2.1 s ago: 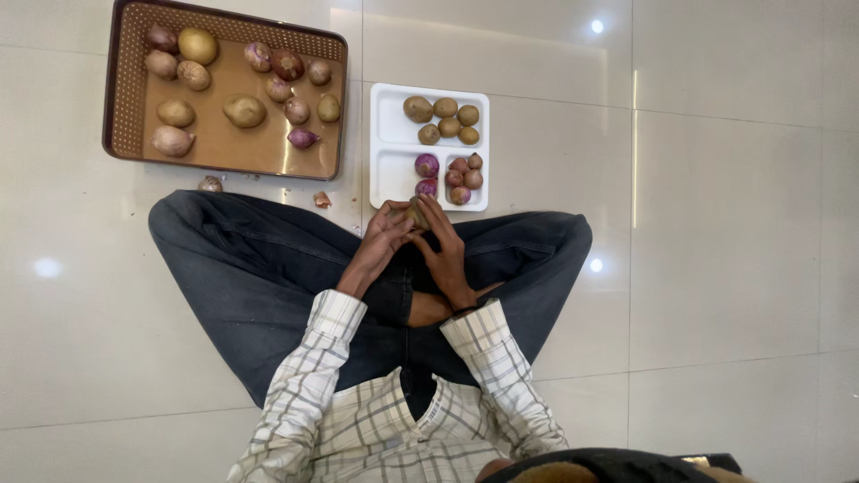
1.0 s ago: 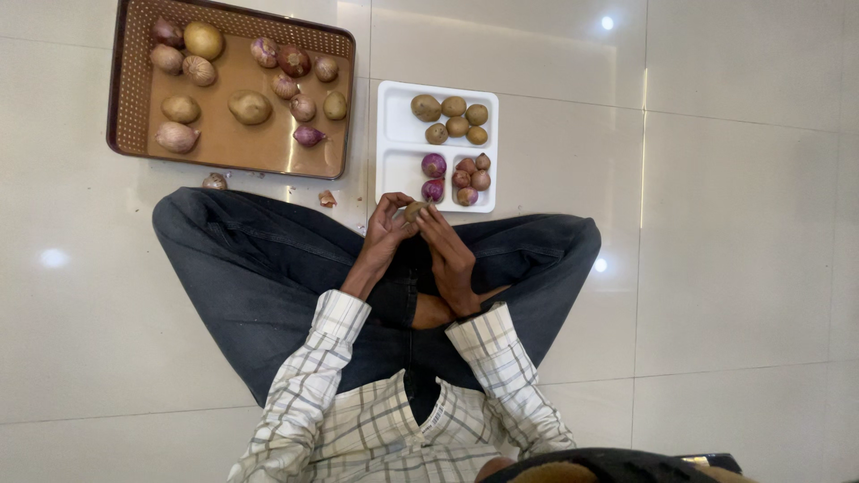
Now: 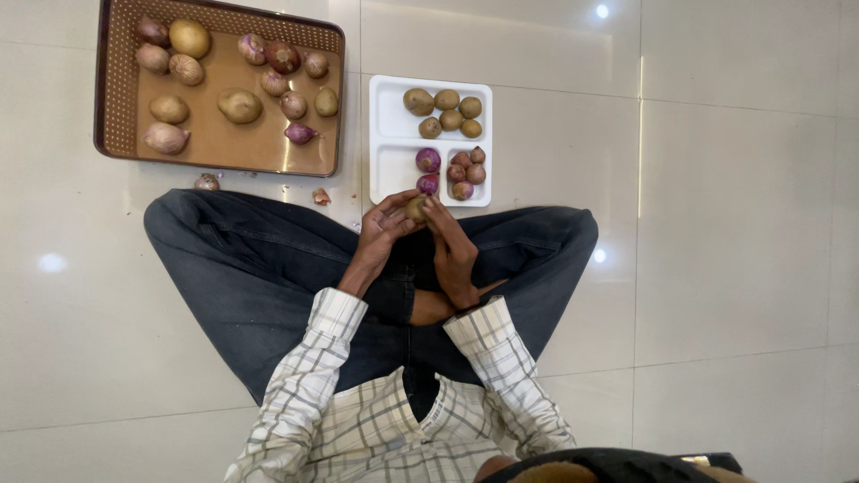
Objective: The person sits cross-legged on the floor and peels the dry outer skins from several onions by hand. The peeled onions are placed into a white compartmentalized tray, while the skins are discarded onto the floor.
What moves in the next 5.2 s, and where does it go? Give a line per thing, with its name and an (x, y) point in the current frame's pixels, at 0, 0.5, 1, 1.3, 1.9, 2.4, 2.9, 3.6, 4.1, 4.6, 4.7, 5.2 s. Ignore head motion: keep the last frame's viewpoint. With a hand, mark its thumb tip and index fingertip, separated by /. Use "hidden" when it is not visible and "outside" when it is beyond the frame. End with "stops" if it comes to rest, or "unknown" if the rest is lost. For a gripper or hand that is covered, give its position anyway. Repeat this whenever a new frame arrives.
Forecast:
small grey cloth: (424, 201) (430, 200) (432, 204) (428, 206) (422, 205) (426, 214) (422, 220) (423, 204) hidden hidden hidden hidden
right hand: (434, 221)/(429, 204) (431, 219)/(430, 202) (436, 220)/(438, 200) (431, 222)/(431, 203) (427, 223)/(422, 205) (423, 225)/(430, 200) (418, 228)/(419, 201) (432, 219)/(430, 201) (428, 229)/(417, 210) (430, 223)/(419, 202) (432, 219)/(426, 199) (419, 231)/(414, 208)

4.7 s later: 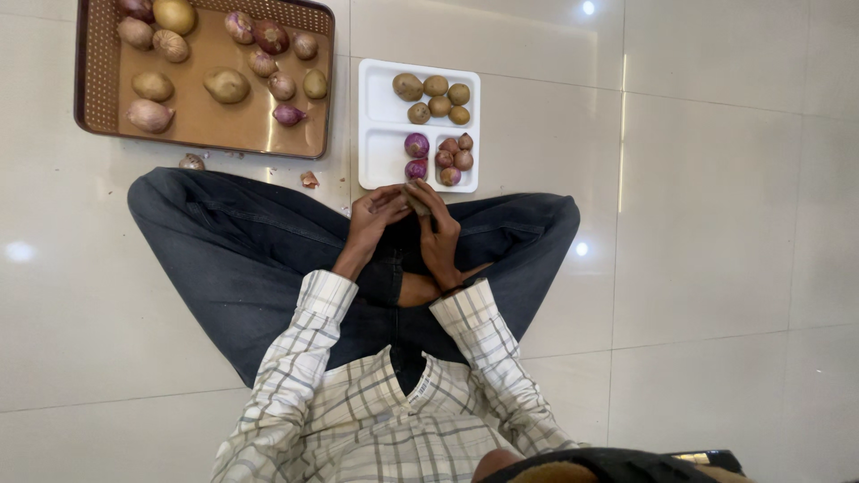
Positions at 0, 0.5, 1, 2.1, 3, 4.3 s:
small grey cloth: hidden hidden hidden (389, 199) (397, 208) (425, 196)
left hand: (401, 200)/(404, 188) (399, 199)/(408, 189) (397, 207)/(401, 185) (388, 201)/(385, 182) (397, 205)/(391, 186) (414, 212)/(404, 172)
right hand: (419, 207)/(414, 187) (406, 218)/(402, 195) (416, 206)/(413, 181) (401, 219)/(397, 203) (401, 224)/(399, 209) (423, 205)/(429, 185)

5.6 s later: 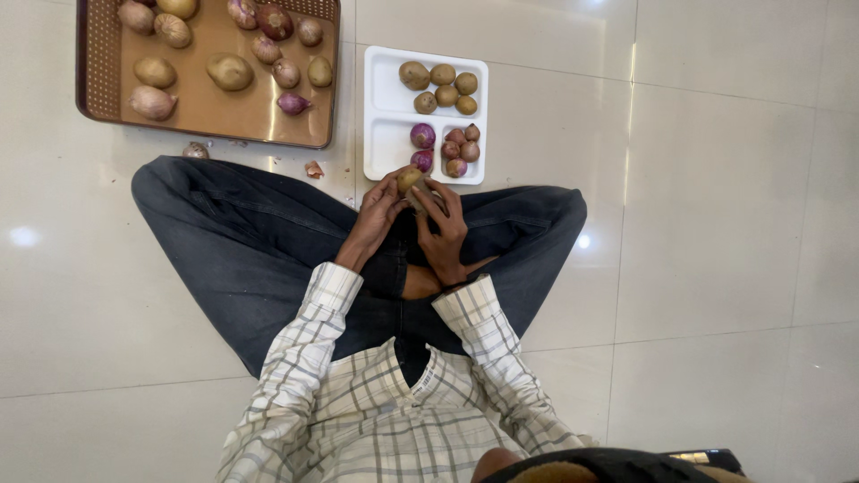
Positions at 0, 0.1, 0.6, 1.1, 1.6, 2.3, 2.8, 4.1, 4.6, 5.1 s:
small yellow-brown potato: (409, 180) (413, 183) (411, 182) (416, 191) (421, 193) (407, 189) stops
left hand: (394, 180)/(414, 167) (404, 187)/(414, 168) (408, 196)/(413, 165) (415, 203)/(421, 176) (419, 200)/(419, 167) (410, 193)/(409, 181) stops
right hand: (418, 207)/(416, 187) (423, 202)/(423, 182) (415, 205)/(415, 194) (429, 199)/(432, 185) (432, 195)/(435, 179) (421, 202)/(423, 189) (423, 202)/(426, 187) (414, 209)/(413, 196) (418, 205)/(415, 193) (436, 193)/(438, 180)

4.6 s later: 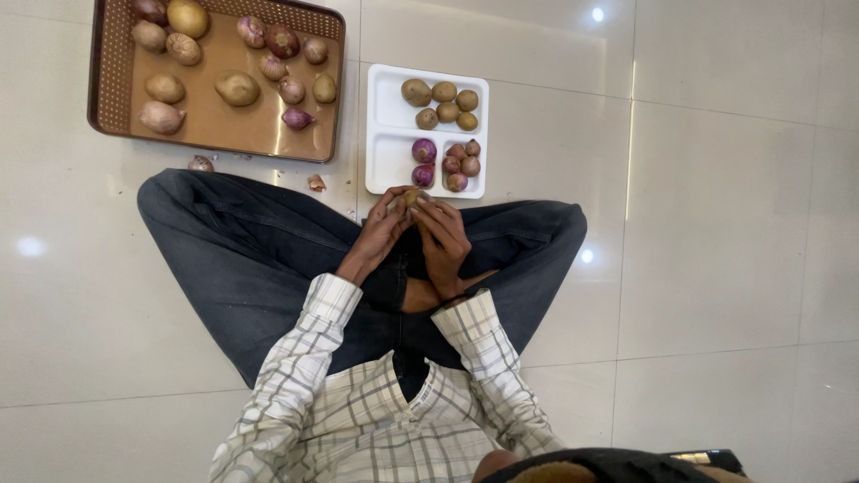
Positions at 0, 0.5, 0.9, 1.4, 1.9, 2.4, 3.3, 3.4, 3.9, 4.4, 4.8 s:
small yellow-brown potato: (412, 199) (413, 202) (402, 144) (409, 105) (409, 99) (408, 106) stops
left hand: (406, 203)/(413, 189) (405, 205)/(411, 187) (402, 157)/(401, 128) (412, 119)/(401, 88) (409, 119)/(404, 110) (413, 121)/(401, 98) (415, 211)/(411, 189) (405, 202)/(405, 190) (399, 196)/(399, 188) (411, 205)/(414, 190) (408, 205)/(410, 193)
right hand: (417, 217)/(415, 206) (436, 205)/(437, 193) (435, 199)/(441, 184) (428, 196)/(432, 181) (429, 196)/(432, 183) (430, 201)/(432, 187) (427, 200)/(421, 191) (426, 200)/(418, 193) (421, 206)/(421, 190) stops

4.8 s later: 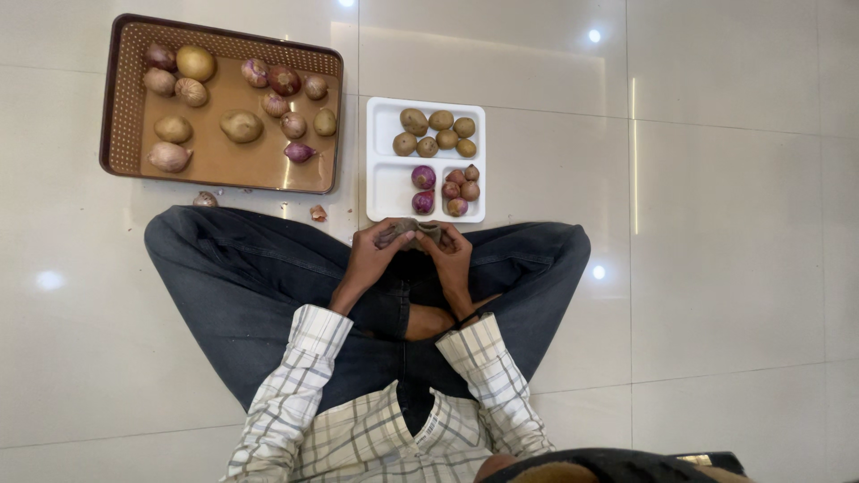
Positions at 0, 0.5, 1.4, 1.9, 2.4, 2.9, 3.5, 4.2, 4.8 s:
small grey cloth: (413, 231) (411, 233) (428, 221) (416, 231) (398, 219) (361, 215) (363, 216) (432, 223) (440, 226)
small pinkish-tan onion: (275, 103) (275, 103) (275, 103) (275, 103) (275, 103) (275, 103) (285, 91) (395, 192) (418, 230)
left hand: (409, 236)/(411, 224) (406, 236)/(406, 222) (419, 241)/(426, 225) (421, 225)/(409, 201) (390, 207)/(390, 202) (280, 143)/(263, 119) (301, 92)/(280, 73) (388, 193)/(398, 177) (420, 245)/(416, 218)
right hand: (421, 236)/(425, 223) (423, 234)/(429, 218) (442, 225)/(427, 224) (438, 226)/(428, 224) (406, 216)/(399, 202) (363, 215)/(360, 200) (366, 213)/(363, 200) (431, 227)/(435, 208) (438, 231)/(441, 216)

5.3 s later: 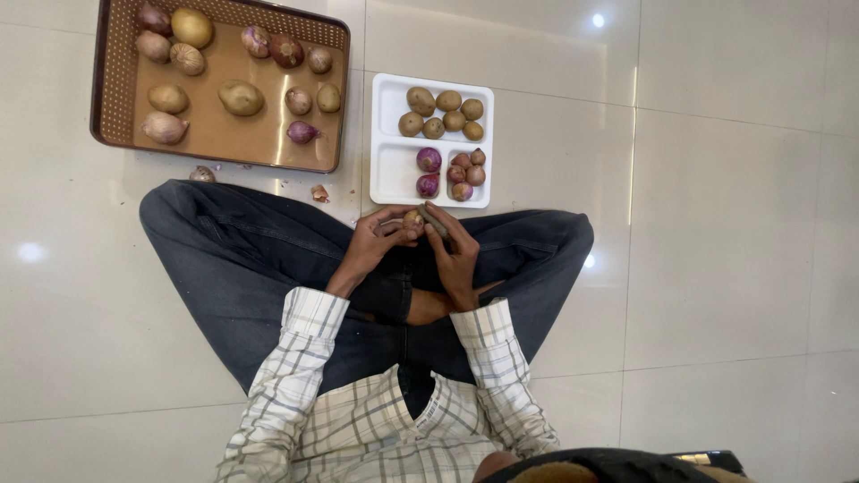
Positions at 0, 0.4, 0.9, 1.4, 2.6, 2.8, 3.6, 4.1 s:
small grey cloth: (431, 219) (415, 224) (413, 219) (433, 235) (440, 240) (437, 239) (429, 239) (431, 236)
right hand: (426, 227)/(431, 204) (427, 233)/(418, 212) (416, 235)/(417, 210) (434, 228)/(432, 221) (418, 235)/(425, 234) (419, 233)/(424, 234) (427, 226)/(420, 229) (435, 220)/(427, 223)

